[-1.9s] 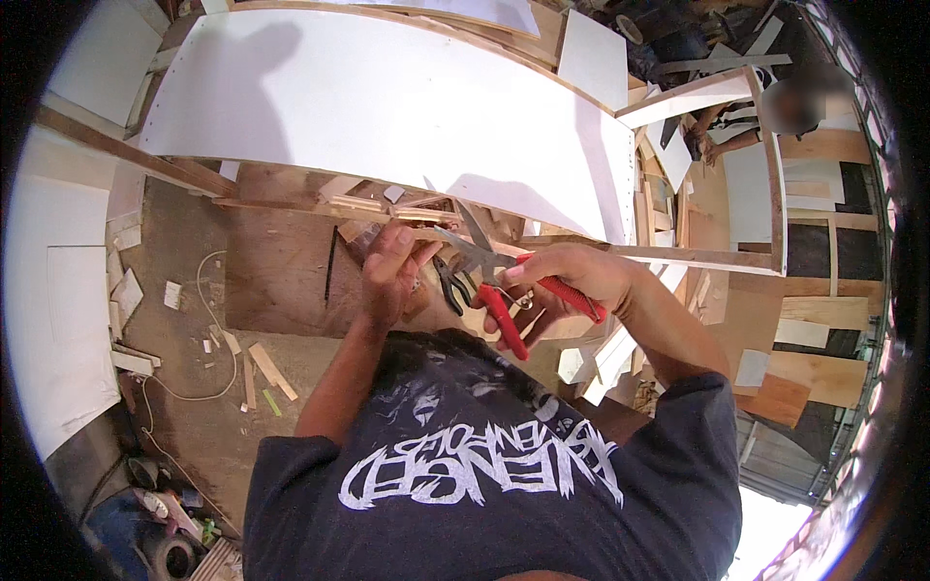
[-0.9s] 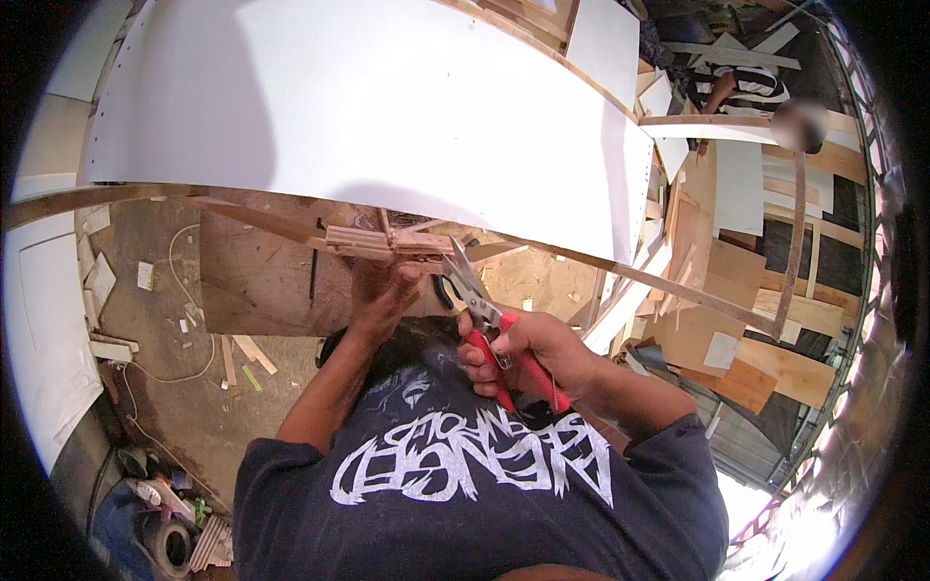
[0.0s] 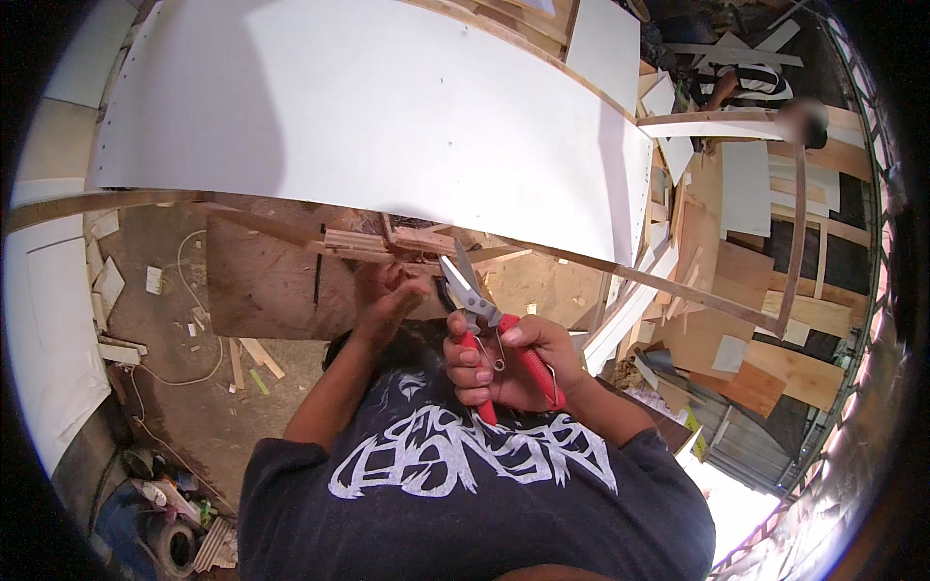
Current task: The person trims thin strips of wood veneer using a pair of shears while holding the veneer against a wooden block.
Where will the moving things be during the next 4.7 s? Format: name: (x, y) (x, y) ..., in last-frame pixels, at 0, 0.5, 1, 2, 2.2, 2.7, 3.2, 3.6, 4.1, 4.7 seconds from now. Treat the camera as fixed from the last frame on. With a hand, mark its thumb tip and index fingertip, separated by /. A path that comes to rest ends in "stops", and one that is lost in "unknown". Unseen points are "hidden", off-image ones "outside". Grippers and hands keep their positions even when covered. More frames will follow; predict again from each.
red-handled shears: (481, 312) (465, 318) (519, 314) (484, 321) (491, 318) (484, 315) (484, 315) (489, 308) (501, 297) (506, 287)
left hand: (413, 279)/(404, 253) (434, 282)/(414, 245) (441, 292)/(430, 259) (446, 286)/(420, 256) (446, 284)/(421, 254) (437, 277)/(423, 257) (446, 279)/(420, 247) (450, 273)/(429, 247) (440, 282)/(429, 256) (457, 284)/(446, 259)
right hand: (512, 345)/(461, 330) (483, 367)/(448, 333) (545, 329)/(483, 325) (507, 364)/(467, 336) (520, 349)/(474, 334) (506, 355)/(463, 324) (495, 359)/(447, 304) (517, 348)/(455, 298) (508, 322)/(480, 308) (539, 297)/(506, 298)

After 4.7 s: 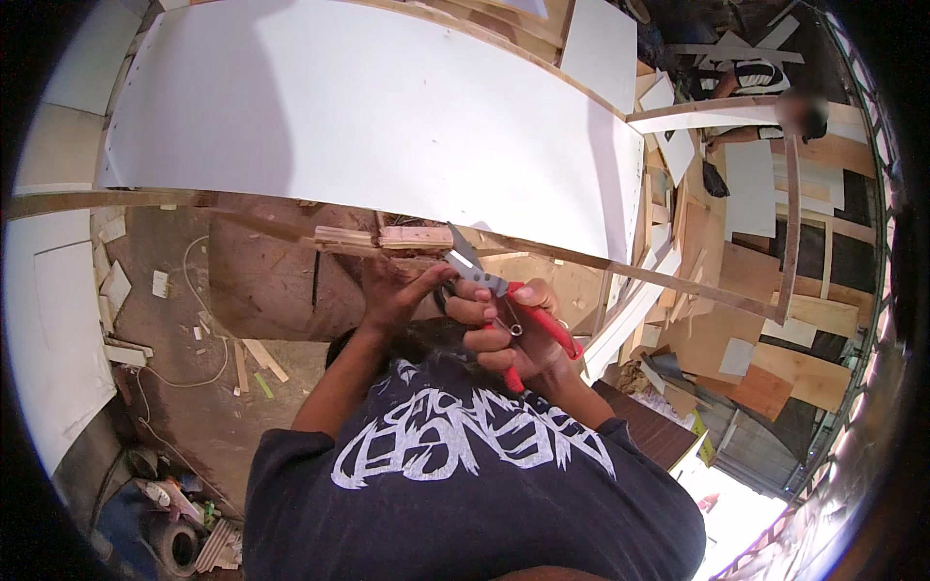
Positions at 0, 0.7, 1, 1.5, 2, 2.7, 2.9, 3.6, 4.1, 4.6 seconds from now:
red-handled shears: (488, 283) (508, 304) (503, 283) (515, 290) stops
thin veneer strip with layered wooden block: (344, 240) (344, 240) (357, 234) (390, 224) (397, 232) (399, 233) (399, 229) (397, 239) (391, 234) (394, 229)
thin veneer strip with nailed wooden block: (416, 238) (403, 221) (403, 221) (421, 242) (416, 249) (415, 251) (415, 248) (407, 259) stops
left hand: (448, 283)/(437, 259) (371, 278)/(354, 281) (391, 233)/(394, 200) (414, 239)/(416, 213) (406, 237)/(409, 222) (409, 241)/(403, 228) (405, 236)/(400, 225) (405, 239)/(396, 236) (400, 235)/(386, 230) (412, 245)/(411, 224)
right hand: (523, 293)/(490, 295) (499, 312)/(513, 288) (490, 287)/(500, 270) (411, 263)/(438, 236) (400, 260)/(435, 244) (393, 263)/(432, 246) (394, 263)/(431, 245) (390, 271)/(432, 256) (389, 269)/(427, 250) (397, 271)/(435, 254)

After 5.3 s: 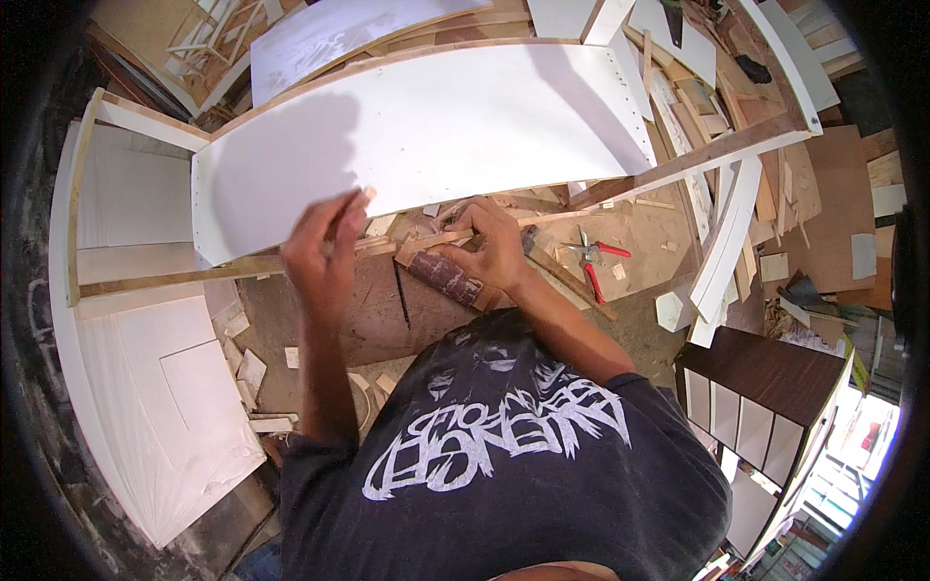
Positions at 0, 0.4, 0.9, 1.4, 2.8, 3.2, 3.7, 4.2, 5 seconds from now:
red-handled shears: (589, 253) (589, 253) (589, 253) (589, 253) (494, 280) (488, 269) (473, 277) (459, 296) (460, 291)
thin veneer strip with layered wooden block: (375, 244) (375, 244) (375, 244) (375, 244) (370, 248) (373, 253) (371, 263) stops
left hand: (356, 213)/(353, 196) (440, 297)/(433, 285) (458, 282)/(452, 271) (481, 278)/(478, 267) (383, 264)/(375, 245) (380, 279)/(371, 260) (374, 293)/(365, 274) (371, 305)/(369, 278) (368, 298)/(366, 277)
right hand: (440, 252)/(462, 230) (457, 234)/(461, 213) (518, 250)/(529, 223) (580, 275)/(611, 243) (477, 306)/(491, 263) (479, 296)/(504, 274) (480, 294)/(472, 269) (480, 291)/(455, 272) (457, 301)/(457, 283)

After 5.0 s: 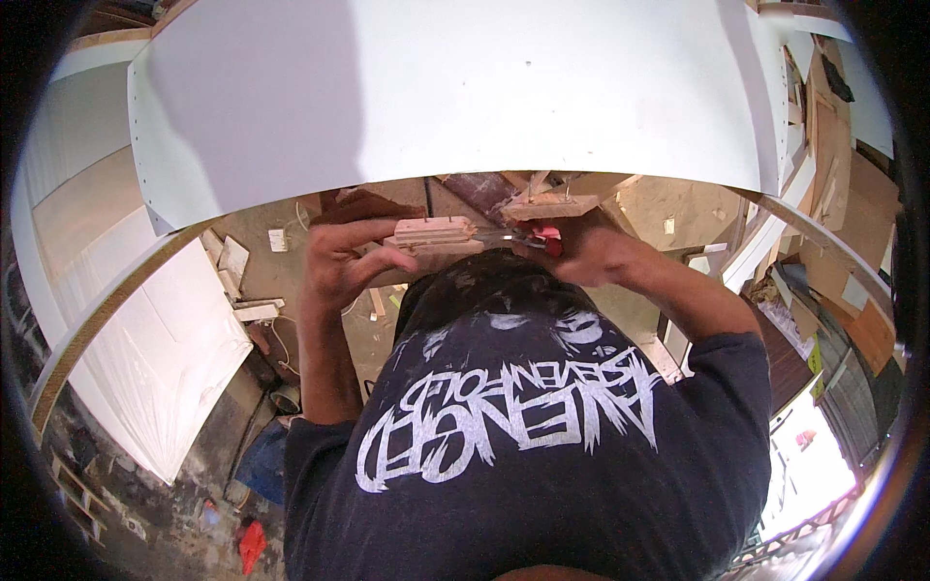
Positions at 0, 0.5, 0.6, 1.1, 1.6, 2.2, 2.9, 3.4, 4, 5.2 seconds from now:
red-handled shears: (520, 237) (522, 235) (523, 237) (520, 229) (520, 223) (543, 236) (539, 260) (542, 243) (540, 253) (549, 250)
thin veneer strip with layered wooden block: (433, 234) (430, 213) (430, 212) (438, 237) (444, 230) (449, 242) (449, 232) (452, 235) (450, 235) (461, 232)
left hand: (416, 260)/(409, 222) (407, 237)/(399, 219) (396, 229)/(391, 215) (418, 251)/(411, 227) (412, 245)/(413, 225) (421, 259)/(422, 236) (418, 246)/(411, 229) (420, 245)/(420, 227) (424, 251)/(421, 233) (433, 252)/(429, 228)
right hand: (521, 256)/(518, 225) (517, 263)/(520, 236) (516, 267)/(518, 246) (527, 246)/(522, 198) (549, 242)/(507, 206) (582, 249)/(561, 225) (561, 296)/(554, 270) (579, 266)/(553, 235) (568, 279)/(558, 255) (595, 281)/(601, 262)

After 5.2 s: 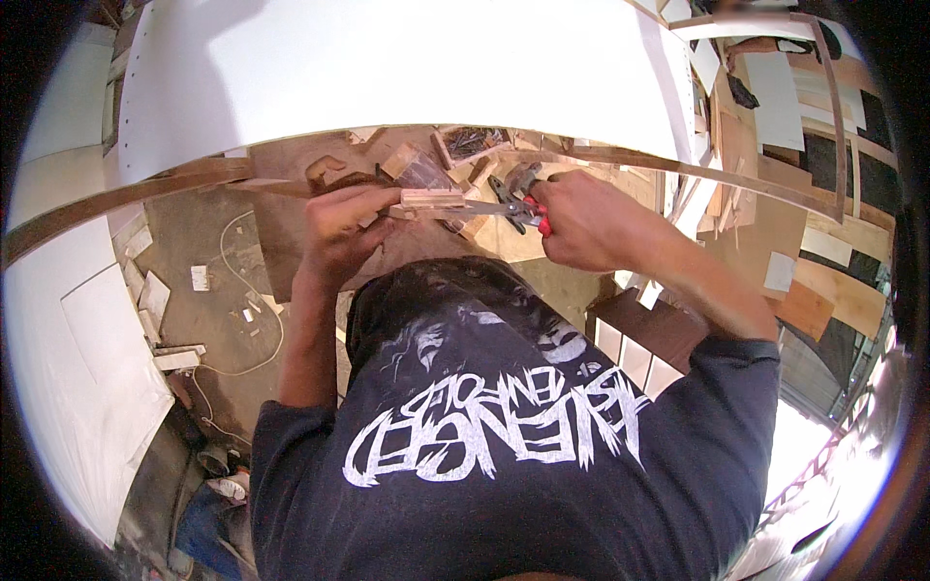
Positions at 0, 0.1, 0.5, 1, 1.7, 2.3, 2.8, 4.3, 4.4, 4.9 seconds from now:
red-handled shears: (516, 211) (516, 213) (516, 229) (516, 232) (545, 211) (517, 224) (518, 237) (477, 213) (482, 209) (460, 198)
black pliers: (507, 199) (507, 199) (507, 199) (507, 199) (507, 199) (507, 199) (507, 199) (497, 202) (511, 201) (545, 252)
thin veneer strip with layered wooden block: (430, 202) (432, 204) (437, 205) (433, 200) (438, 190) (438, 167) (437, 154) stops
left hand: (403, 222)/(403, 192) (402, 223)/(405, 195) (407, 217)/(405, 195) (402, 207)/(398, 187) (407, 208)/(398, 182) (399, 193)/(389, 167) (399, 183)/(390, 155) (442, 225)/(438, 214) stops
right hand: (562, 233)/(561, 221) (559, 229)/(561, 217) (555, 254)/(562, 239) (535, 277)/(543, 260) (564, 255)/(553, 229) (500, 260)/(501, 235) (492, 248)/(514, 223) (480, 209)/(498, 198) (492, 209)/(504, 201) (522, 250)/(528, 248)

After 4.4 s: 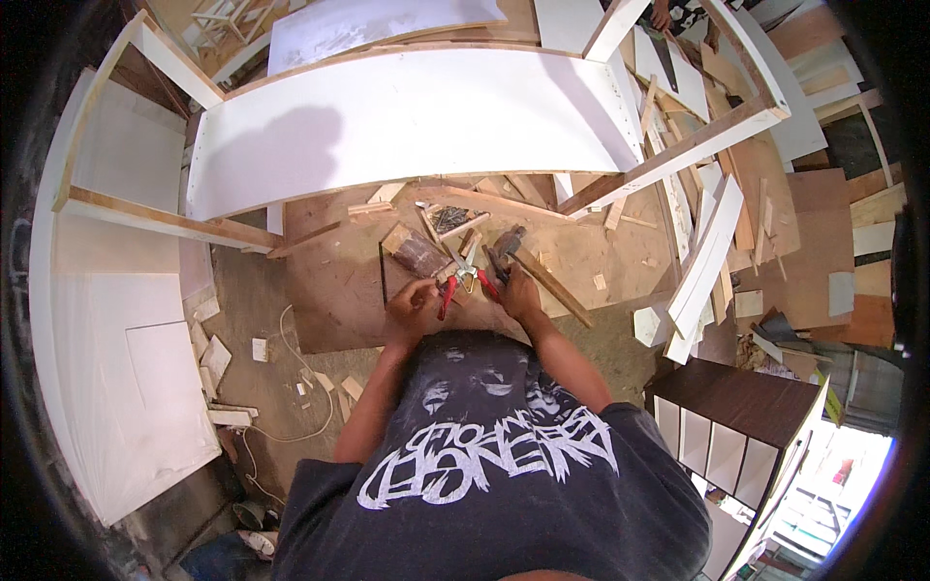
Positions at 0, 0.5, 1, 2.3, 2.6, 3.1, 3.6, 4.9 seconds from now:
red-handled shears: (465, 273) (463, 273) (549, 274) (650, 153) (650, 149) (640, 176) (639, 276) (573, 350)
black pliers: (498, 266) (528, 305) (633, 307) (682, 122) (677, 105) (703, 107) (703, 107) hidden
left hand: (433, 288)/(429, 279) (452, 302)/(440, 290) (517, 297)/(513, 298) (631, 163)/(627, 169) (632, 159)/(629, 165) (619, 189)/(617, 195) (603, 284)/(607, 285) (347, 277)/(333, 257)
right hand: (492, 278)/(505, 271) (520, 312)/(529, 311) (607, 307)/(607, 299) (651, 128)/(652, 122) (648, 110)/(647, 111) (664, 173)/(660, 172) (634, 291)/(613, 277) (544, 371)/(547, 354)

